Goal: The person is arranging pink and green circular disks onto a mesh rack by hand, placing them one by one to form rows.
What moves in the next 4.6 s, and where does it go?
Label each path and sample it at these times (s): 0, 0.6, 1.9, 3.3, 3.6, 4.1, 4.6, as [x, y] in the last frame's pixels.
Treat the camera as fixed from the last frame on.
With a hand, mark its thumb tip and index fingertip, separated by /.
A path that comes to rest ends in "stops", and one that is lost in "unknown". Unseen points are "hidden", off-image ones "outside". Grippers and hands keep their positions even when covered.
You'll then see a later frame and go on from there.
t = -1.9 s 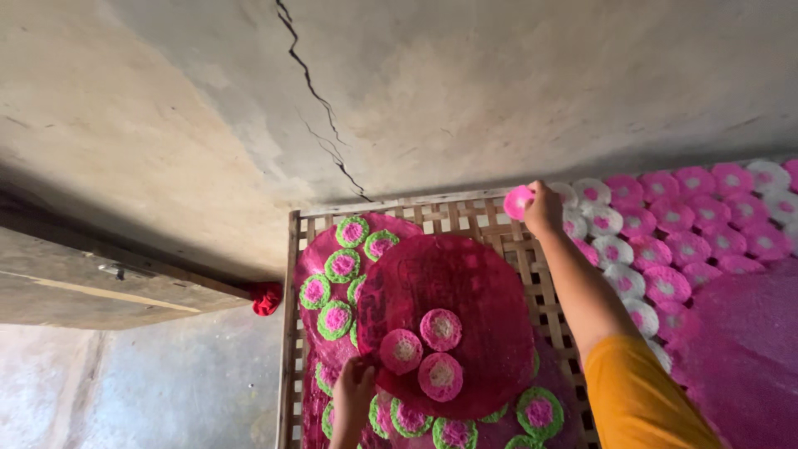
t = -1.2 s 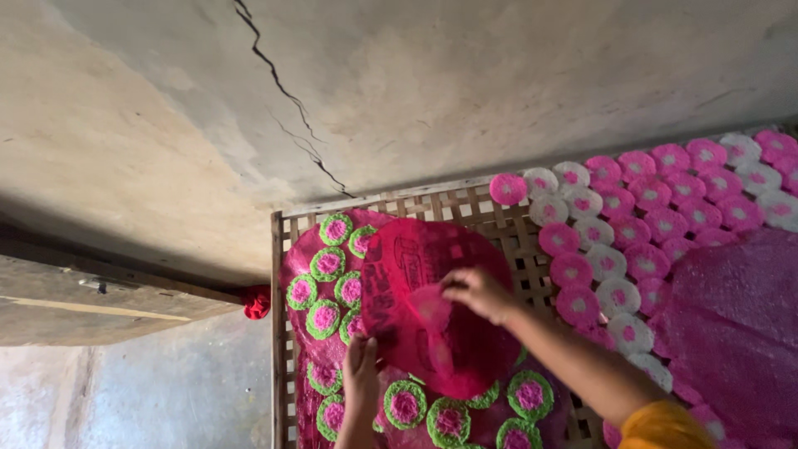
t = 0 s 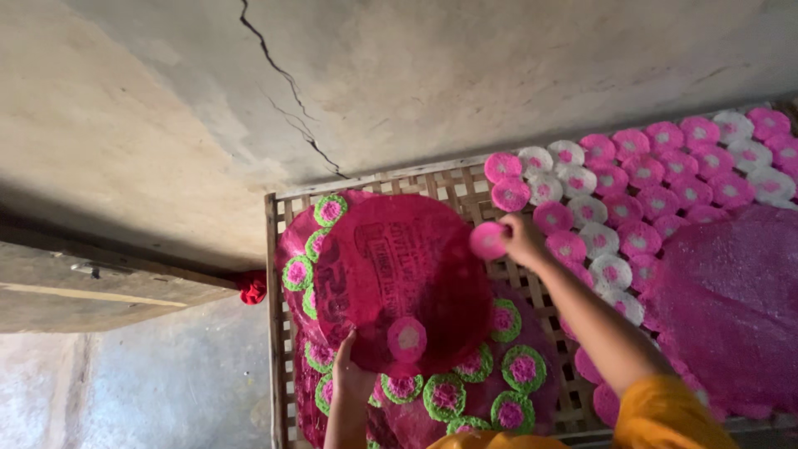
pink disk: [489, 239] [523, 224] stops
pink disk: [407, 338] [424, 328] hidden [531, 255] stops
green disk with pink center: [501, 319] [501, 319] [501, 319] [548, 302] [533, 283] [535, 292] [535, 292]
green disk with pink center: hidden hidden hidden [460, 308] [460, 308] [445, 309] [519, 284]
round dark red mesh sheet: [404, 282] [405, 278] [407, 287] [744, 300] stops
left hand: [350, 335]/[364, 326] [389, 335]/[390, 329] [385, 339]/[382, 323] [430, 328]/[421, 313] [387, 326]/[377, 322] [378, 332]/[370, 317] [373, 313]/[364, 304]
right hand: [501, 233]/[501, 225] [457, 272]/[458, 270] [491, 268]/[507, 248] [544, 299]/[541, 294] [533, 283]/[539, 264] [443, 332]/[447, 314] [532, 284]/[525, 270]

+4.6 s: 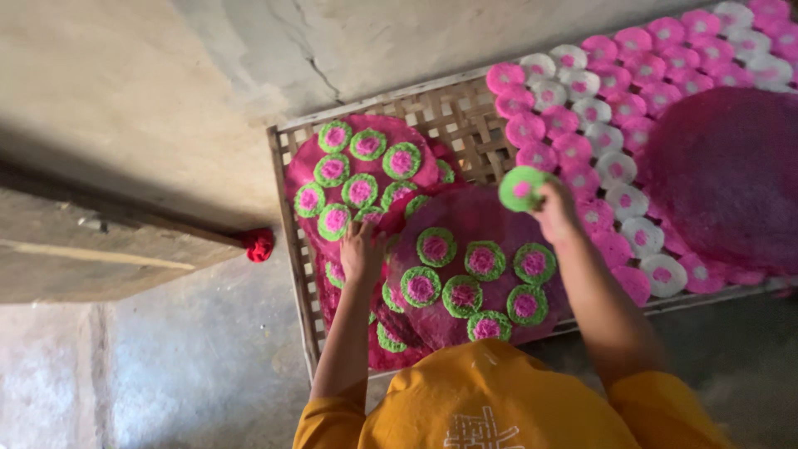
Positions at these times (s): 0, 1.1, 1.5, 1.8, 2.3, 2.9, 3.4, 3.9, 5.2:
green disk with pink center: [522, 190] [551, 225] stops
green disk with pink center: [435, 246] [437, 242] [511, 253] [557, 264] [564, 258] stops
green disk with pink center: [534, 263] [534, 263] [534, 263] [534, 263] [487, 262] [566, 300] [581, 289] stops
green disk with pink center: [484, 261] [484, 261] [484, 261] [484, 261] [484, 261] [484, 261] [486, 260] [473, 97] [470, 83]
green disk with pink center: [394, 296] [394, 296] [394, 296] [394, 296] [394, 296] [394, 296] [394, 296] [372, 269] [477, 107]
round purple mesh sheet: [476, 268] [468, 267] [421, 260] stops
left hand: [383, 233]/[372, 225] [398, 254]/[407, 244] [339, 251]/[345, 257] [393, 259]/[400, 238] [492, 264]/[485, 249] [424, 261]/[408, 235] [493, 267]/[478, 254] [360, 266]/[333, 257] [363, 280]/[359, 274]
right hand: [536, 185]/[528, 174] [449, 260]/[452, 249] [512, 251]/[511, 247] [567, 265]/[580, 253] [509, 285]/[503, 279] [577, 304]/[592, 286] [505, 266]/[494, 263] [476, 96]/[479, 85] [480, 101]/[480, 81]

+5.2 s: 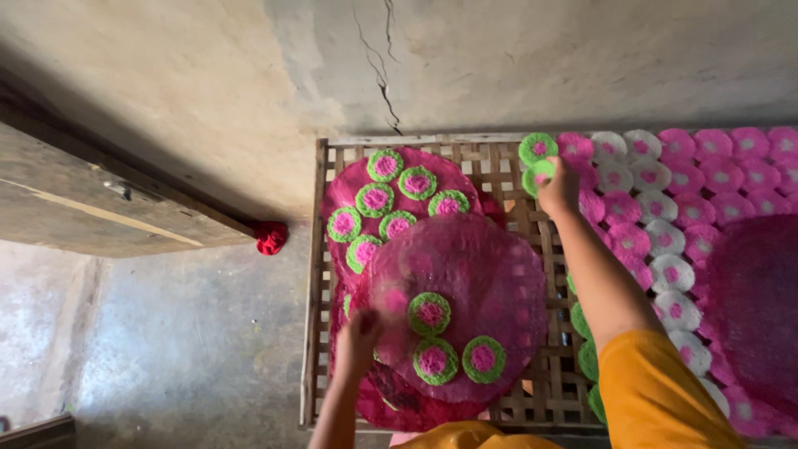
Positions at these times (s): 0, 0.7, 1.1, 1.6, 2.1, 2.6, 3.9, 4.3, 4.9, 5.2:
green disk with pink center: [484, 359] [471, 258] [537, 208] stops
green disk with pink center: [429, 313] [429, 313] [405, 314] [392, 331] [534, 240] [547, 239] stops
green disk with pink center: [434, 360] [434, 360] [434, 360] [434, 360] [438, 324] [494, 306] [550, 273] stops
round purple mesh sheet: [455, 306] [435, 275] [445, 275] [445, 275] [445, 275] [445, 275] outside [765, 317] stops
round red mesh sheet: [418, 402] [418, 402] [418, 402] [418, 402] [418, 402] [418, 402] [418, 402] [418, 402] [418, 402] [398, 310]
left hand: [382, 324]/[379, 315] [357, 278]/[343, 261] [403, 321]/[398, 292] [411, 330]/[407, 327] [432, 332]/[417, 302] [494, 329]/[485, 312] [376, 292]/[350, 274] [341, 284]/[318, 281] [351, 277]/[327, 257] [356, 254]/[352, 249]
right hand: [543, 173]/[548, 154] [487, 253]/[482, 249] [551, 202]/[555, 194] [465, 300]/[458, 301] [537, 241]/[547, 226] [502, 299]/[488, 301] outside outside [469, 208]/[482, 189] [463, 184]/[474, 181]

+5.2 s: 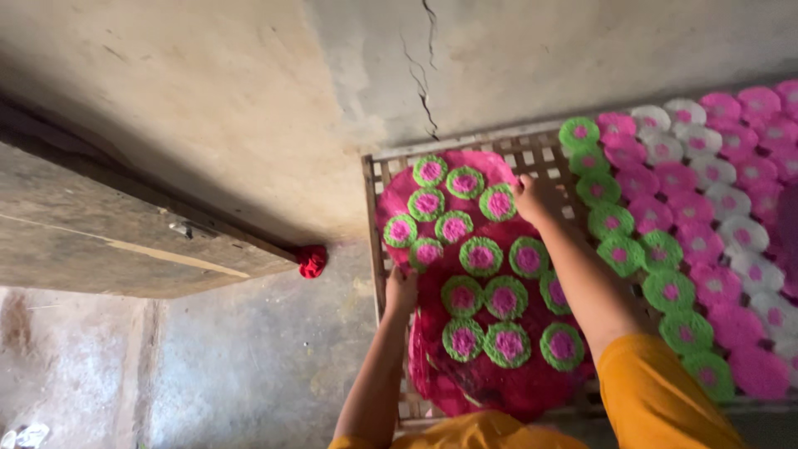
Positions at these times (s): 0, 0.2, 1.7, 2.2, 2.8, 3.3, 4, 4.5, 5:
green disk with pink center: [527, 257] [527, 257] [494, 247] [603, 268] [654, 311] stops
green disk with pink center: [480, 257] [480, 257] [480, 257] [457, 249] [618, 319] [644, 356] [674, 357] stops
green disk with pink center: [556, 291] [556, 291] [556, 291] [556, 291] [556, 291] [515, 285] [638, 382] [683, 393] [683, 393]
green disk with pink center: [561, 345] [561, 345] [561, 345] [561, 345] [561, 345] [561, 345] [508, 331] [547, 328] [566, 170]
round red mesh sheet: [501, 318] [496, 314] [486, 306] stops
left hand: [415, 270]/[410, 266] [417, 276]/[402, 265] [430, 276]/[420, 252] [459, 246]/[441, 220] [605, 328]/[617, 296] [512, 277]/[501, 265] [509, 334]/[507, 307] [561, 343]/[547, 329] [457, 283]/[439, 252]
right hand: [514, 188]/[524, 184] [511, 183]/[517, 182] [494, 267]/[493, 249] [613, 269]/[609, 262] [635, 321]/[618, 317] [640, 357]/[662, 346] [635, 380]/[654, 370] [615, 363]/[590, 353] [567, 171]/[571, 175]

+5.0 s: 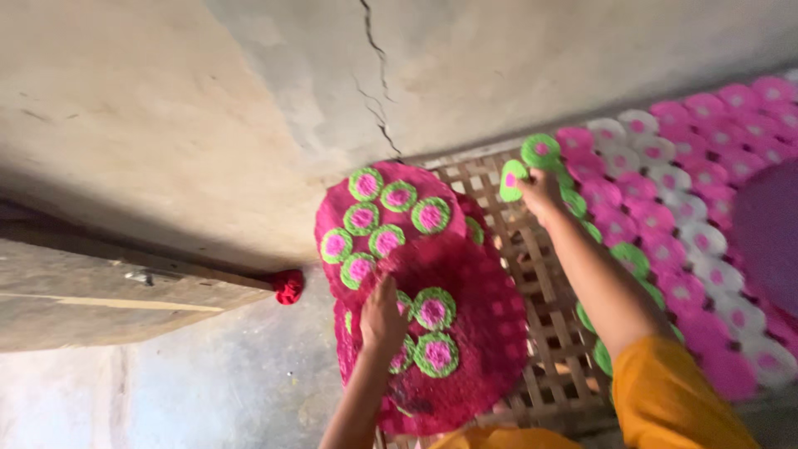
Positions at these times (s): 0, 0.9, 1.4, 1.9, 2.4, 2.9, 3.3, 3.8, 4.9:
green disk with pink center: [512, 181] [506, 161] stops
green disk with pink center: [433, 308] [462, 269] [510, 182] [519, 189] stops
green disk with pink center: [399, 307] [399, 307] [385, 302] [461, 265] [517, 214] [530, 222] stops
green disk with pink center: [436, 354] [436, 354] [436, 354] [436, 354] [427, 350] [485, 308] [533, 252] [539, 255] [539, 255]
green disk with pink center: [399, 353] [399, 353] [399, 353] [399, 353] [399, 353] [399, 353] [391, 352] [479, 338] [552, 289]
round red mesh sheet: [443, 327] [443, 327] [443, 327] [443, 327] [443, 327] [443, 327] [443, 327] [443, 327] [480, 339]
left hand: [409, 304]/[390, 274] [455, 271]/[442, 253] [384, 314]/[369, 304] [463, 291]/[447, 271] [416, 355]/[410, 338] [444, 335]/[438, 322] [386, 346]/[373, 334] [467, 342]/[455, 324] [432, 332]/[433, 328]
right hand: [513, 182]/[517, 185] [466, 240]/[451, 259] [510, 181]/[516, 162] [466, 257]/[454, 263] [522, 218]/[533, 189] [492, 305]/[486, 297] [542, 252]/[549, 234] [491, 324]/[477, 328] [455, 354]/[447, 308]

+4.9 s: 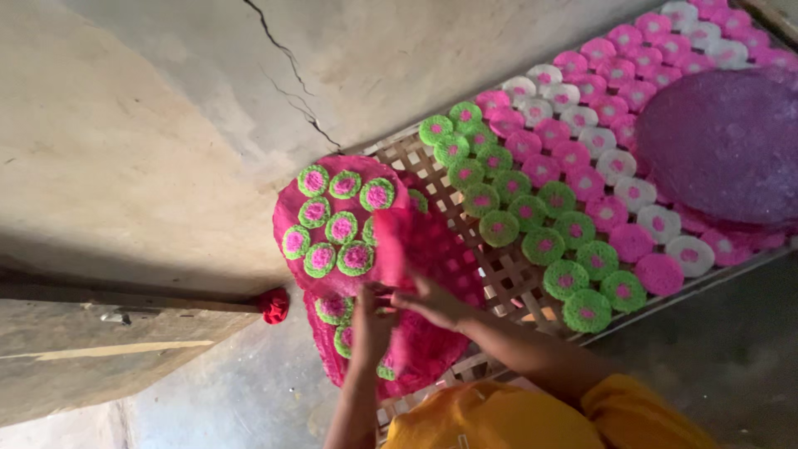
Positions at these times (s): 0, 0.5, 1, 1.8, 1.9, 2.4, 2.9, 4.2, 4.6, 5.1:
green disk with pink center: [373, 231] [373, 231] [371, 231] [494, 259] [490, 260] [479, 258] stops
green disk with pink center: [377, 195] [377, 195] [377, 195] [377, 195] [377, 195] [391, 253] [401, 252] [506, 280] stops
green disk with pink center: [344, 185] [344, 185] [344, 185] [344, 185] [344, 185] [356, 232] [368, 237] [368, 237] [483, 336] [519, 318]
round red mesh sheet: [418, 281] [514, 235] [669, 161] stops
round pink mesh sheet: [342, 222] [328, 234] [331, 227] [329, 226] [326, 226] [341, 268] [353, 269] stops
left hand: [387, 295]/[389, 292] [385, 281]/[364, 271] [363, 230]/[348, 228] [373, 273]/[365, 257] [367, 267]/[362, 260] [385, 326]/[390, 309] [353, 244]/[349, 237] [390, 318]/[391, 291] [366, 311]/[369, 291] [472, 297]/[475, 286]

